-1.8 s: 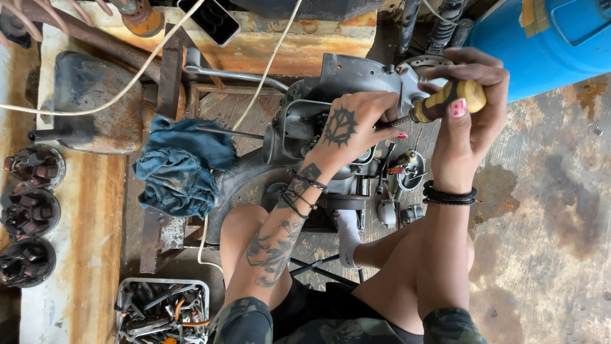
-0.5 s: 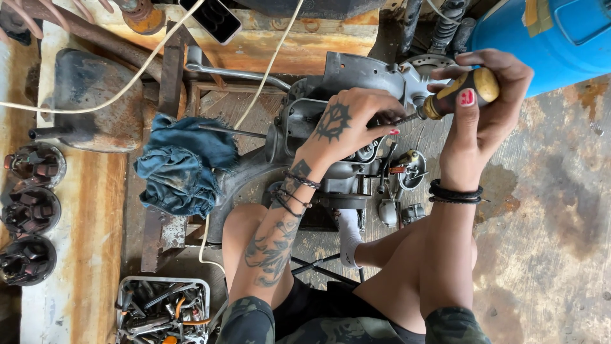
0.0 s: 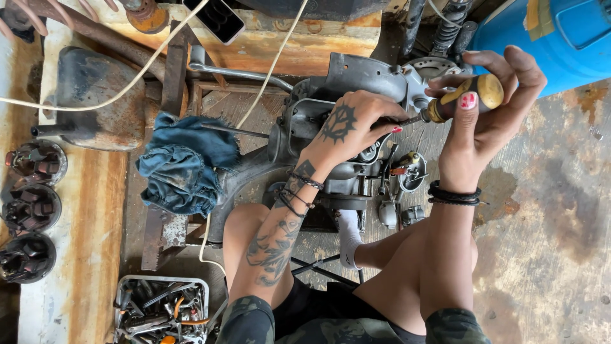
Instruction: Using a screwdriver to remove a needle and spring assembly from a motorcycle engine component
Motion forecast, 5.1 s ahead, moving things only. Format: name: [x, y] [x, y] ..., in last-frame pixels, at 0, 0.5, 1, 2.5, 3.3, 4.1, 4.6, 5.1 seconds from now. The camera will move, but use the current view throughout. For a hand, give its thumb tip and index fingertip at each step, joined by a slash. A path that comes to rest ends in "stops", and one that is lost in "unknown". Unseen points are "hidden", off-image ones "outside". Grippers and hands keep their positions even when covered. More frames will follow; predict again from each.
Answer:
left hand: [401, 126]/[407, 119] [404, 129]/[404, 121] [404, 127]/[395, 117] [399, 130]/[394, 123] [398, 134]/[394, 124] [403, 131]/[395, 123] [396, 130]/[409, 116] [397, 127]/[407, 120]
right hand: [470, 96]/[505, 57] [482, 96]/[496, 86] [482, 103]/[491, 75] [484, 100]/[476, 68] [476, 102]/[470, 66] [492, 101]/[483, 93] [491, 101]/[475, 82] [484, 108]/[480, 83]

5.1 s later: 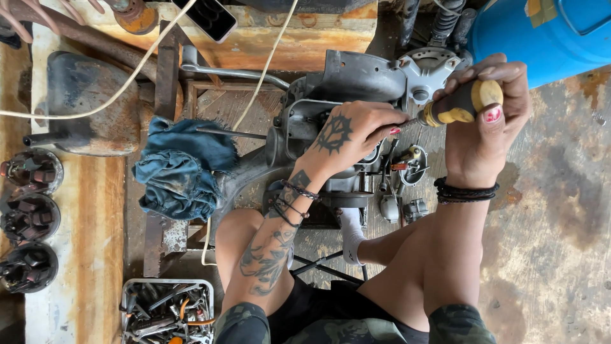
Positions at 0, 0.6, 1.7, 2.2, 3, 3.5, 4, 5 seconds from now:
left hand: [397, 128]/[406, 120] [399, 127]/[404, 116] [394, 128]/[401, 118] [395, 131]/[389, 122] [392, 126]/[401, 117] stops
right hand: [487, 111]/[483, 83] [500, 96]/[493, 63] [507, 101]/[474, 51] [524, 90]/[484, 72] [475, 93]/[489, 51] [477, 91]/[499, 44] [476, 91]/[507, 43] [473, 106]/[489, 74]

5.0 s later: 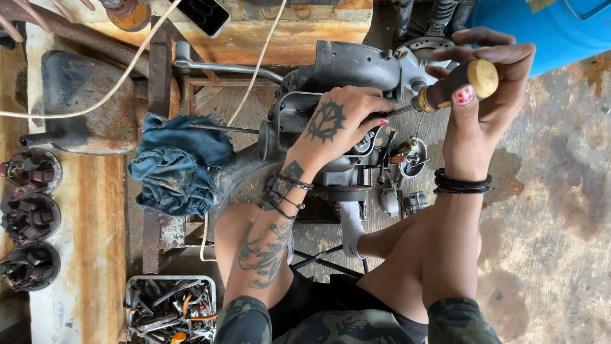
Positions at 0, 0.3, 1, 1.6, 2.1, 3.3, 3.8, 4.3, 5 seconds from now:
left hand: [384, 119]/[393, 110] [387, 123]/[387, 110] [391, 124]/[382, 112] [388, 123]/[387, 112] [386, 125]/[377, 116] [395, 123]/[392, 114] [398, 118]/[396, 106] [397, 122]/[381, 111] [392, 121]/[390, 109]
right hand: [461, 91]/[479, 59] [465, 87]/[483, 26] [485, 88]/[474, 55] [491, 86]/[476, 59] [469, 76]/[486, 33] [470, 91]/[482, 26] [467, 89]/[488, 57] [454, 88]/[487, 37] [456, 80]/[478, 62]

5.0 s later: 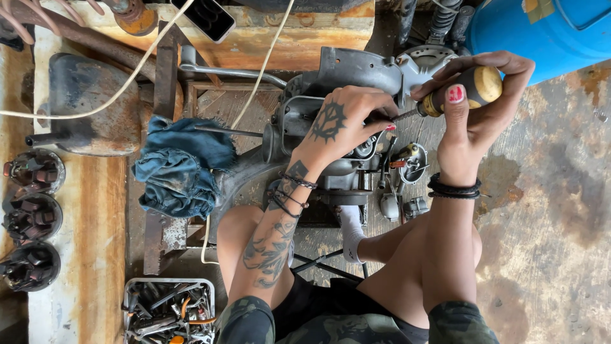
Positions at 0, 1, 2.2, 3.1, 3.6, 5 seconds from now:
yellow and black screwdriver: [440, 100] [437, 95] [432, 146] [443, 118] [432, 98] [444, 94]
left hand: [394, 127]/[392, 115] [390, 119]/[391, 107] [388, 117]/[392, 105] [392, 145]/[398, 114] unknown
right hand: [457, 86]/[478, 70] [453, 75]/[461, 47] [432, 130]/[434, 124] [451, 94]/[454, 86] [462, 60]/[461, 43] [474, 62]/[487, 52]

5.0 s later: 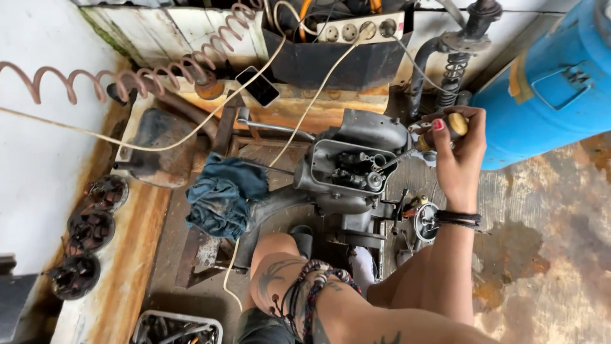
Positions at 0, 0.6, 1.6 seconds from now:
left hand: [419, 121]/[427, 95] [403, 156]/[410, 139] [401, 162]/[405, 153]

